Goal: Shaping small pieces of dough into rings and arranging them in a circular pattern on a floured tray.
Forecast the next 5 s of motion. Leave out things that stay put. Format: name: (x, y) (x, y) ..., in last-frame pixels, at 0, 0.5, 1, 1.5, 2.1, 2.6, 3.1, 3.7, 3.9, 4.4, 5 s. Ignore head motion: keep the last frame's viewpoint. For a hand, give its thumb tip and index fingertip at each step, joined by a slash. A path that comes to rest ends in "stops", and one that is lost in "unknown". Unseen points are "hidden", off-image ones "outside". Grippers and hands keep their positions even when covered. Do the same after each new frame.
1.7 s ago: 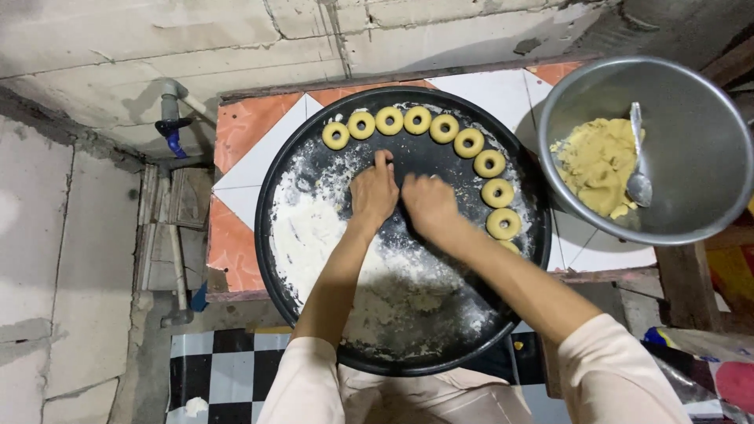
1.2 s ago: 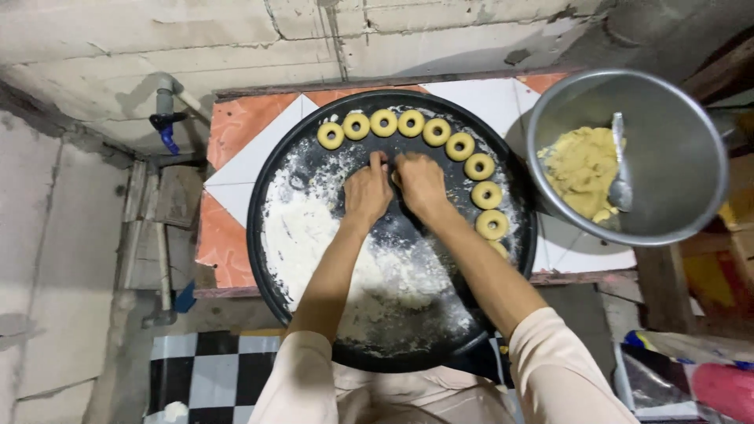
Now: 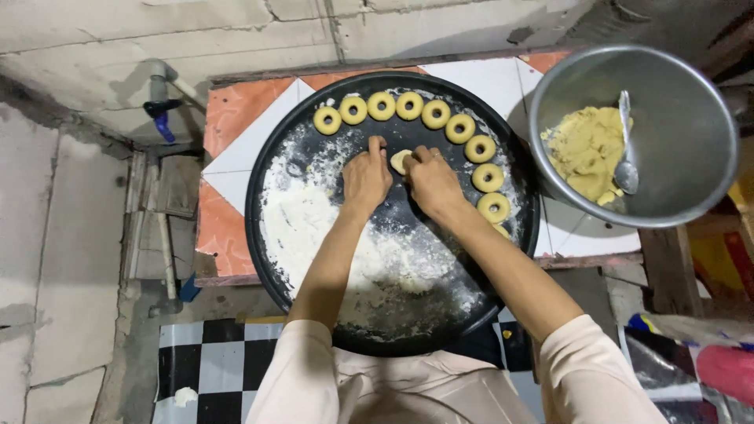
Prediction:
small piece of yellow dough: (402, 161) (401, 164) (398, 155) (408, 188) (399, 178) (396, 170) (397, 158) (397, 161) (394, 158) (402, 176) (403, 161)
right hand: (408, 177)/(410, 170) (406, 171)/(411, 141) (408, 179)/(406, 155) (414, 210)/(418, 189) (404, 173)/(406, 171) (410, 171)/(410, 153) (406, 166)/(403, 162) (409, 159)/(406, 144) (405, 157)/(405, 160) (411, 177)/(410, 163) (415, 179)/(409, 166)

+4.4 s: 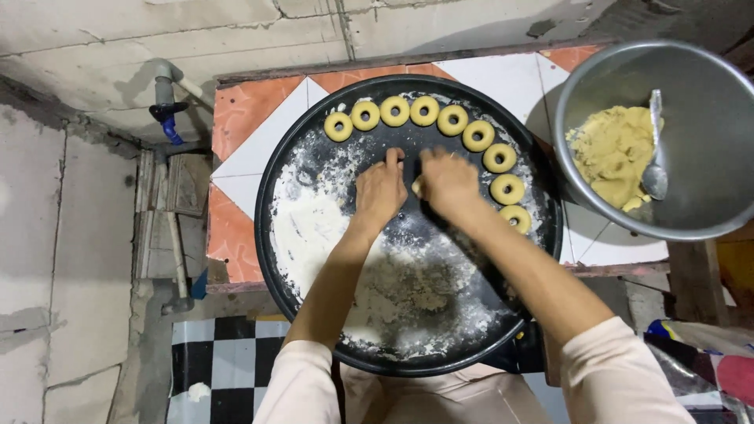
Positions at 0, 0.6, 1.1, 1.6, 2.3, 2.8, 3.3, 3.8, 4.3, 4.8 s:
small piece of yellow dough: (418, 186) (420, 172) (411, 169) (427, 181) (417, 161) (412, 178) (406, 161) (428, 177) (422, 166) (414, 176)
right hand: (428, 188)/(426, 173) (433, 191)/(426, 177) (415, 173)/(422, 139) (434, 204)/(430, 198) (430, 167)/(426, 159) (424, 178)/(424, 169) (414, 166)/(414, 161) (443, 177)/(440, 148) (431, 167)/(423, 158) (424, 174)/(423, 152)

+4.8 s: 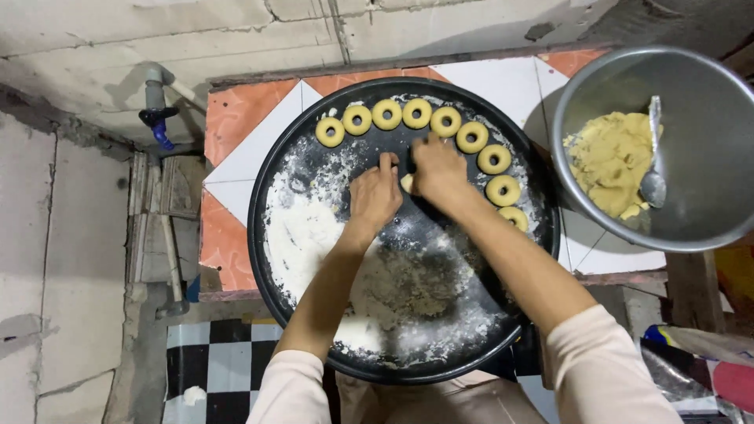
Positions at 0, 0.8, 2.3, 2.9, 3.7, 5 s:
small piece of yellow dough: (409, 184) (416, 191) (404, 170) (414, 168) (415, 183) (401, 171)
right hand: (419, 182)/(418, 160) (425, 203)/(424, 200) (414, 182)/(415, 176) (426, 171)/(425, 158) (418, 183)/(423, 150) (404, 170)/(410, 167)

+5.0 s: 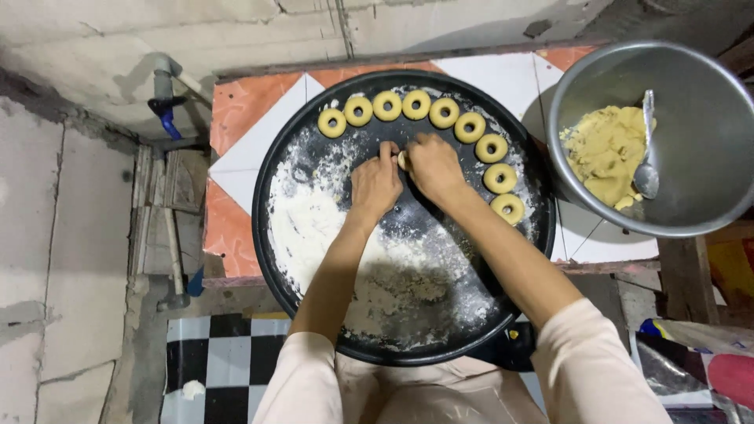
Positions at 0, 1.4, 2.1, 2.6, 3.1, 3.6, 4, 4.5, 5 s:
small piece of yellow dough: (403, 160) (416, 174) (409, 168) (411, 166) (421, 172) (413, 162) (416, 163) (417, 169) (418, 176)
right hand: (407, 159)/(412, 156) (425, 192)/(423, 184) (415, 186)/(414, 163) (423, 158)/(422, 151) (430, 194)/(425, 182) (419, 159)/(420, 149) (434, 191)/(421, 165) (418, 149)/(415, 141) (424, 189)/(422, 185)

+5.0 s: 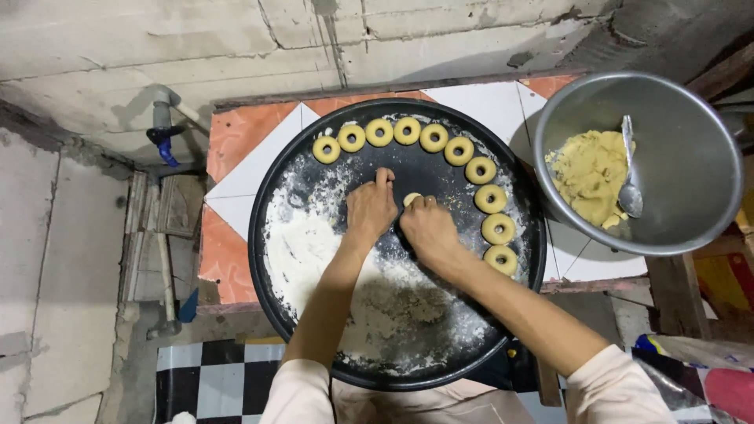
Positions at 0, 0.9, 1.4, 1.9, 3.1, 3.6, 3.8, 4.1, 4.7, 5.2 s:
small piece of yellow dough: (412, 200) (411, 197) (400, 185) (408, 201) (397, 187) (416, 201) (410, 197) (403, 190) (409, 198) (408, 189)
right hand: (418, 213)/(416, 209) (418, 212)/(416, 205) (405, 186)/(409, 181) (418, 201)/(421, 196) (402, 191)/(404, 177) (421, 224)/(418, 213) (414, 206)/(418, 175) (412, 186)/(412, 180) (415, 208)/(418, 173) (417, 205)/(414, 201)

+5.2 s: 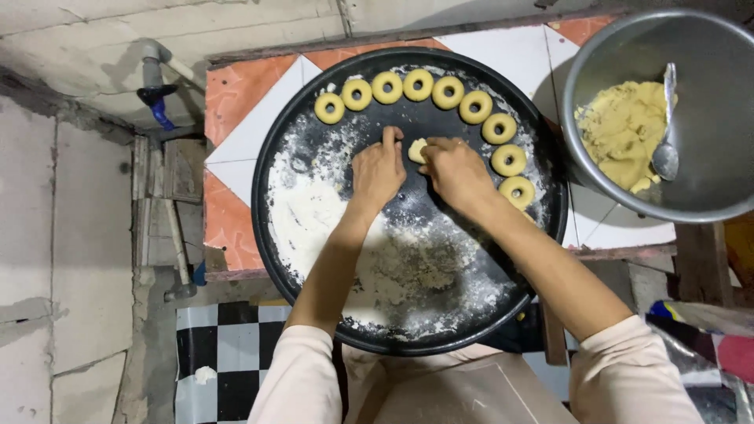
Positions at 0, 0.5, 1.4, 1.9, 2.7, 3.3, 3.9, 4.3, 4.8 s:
small piece of yellow dough: (418, 151) (413, 151) (422, 159) (417, 153) (404, 157) (414, 149) (422, 177) (415, 170) (430, 174)
left hand: (397, 145)/(399, 138) (397, 143)/(399, 138) (397, 146)/(400, 142) (394, 146)/(397, 141) (398, 149)/(397, 138) (394, 146)/(397, 141) (395, 148)/(398, 143) (395, 147)/(397, 142) (441, 172)/(434, 160)
right hand: (428, 169)/(425, 164) (423, 147)/(425, 123) (425, 160)/(431, 137) (426, 174)/(421, 160) (405, 165)/(399, 158) (424, 146)/(423, 127) (427, 190)/(425, 186) (424, 170)/(425, 159) (573, 204)/(573, 199)

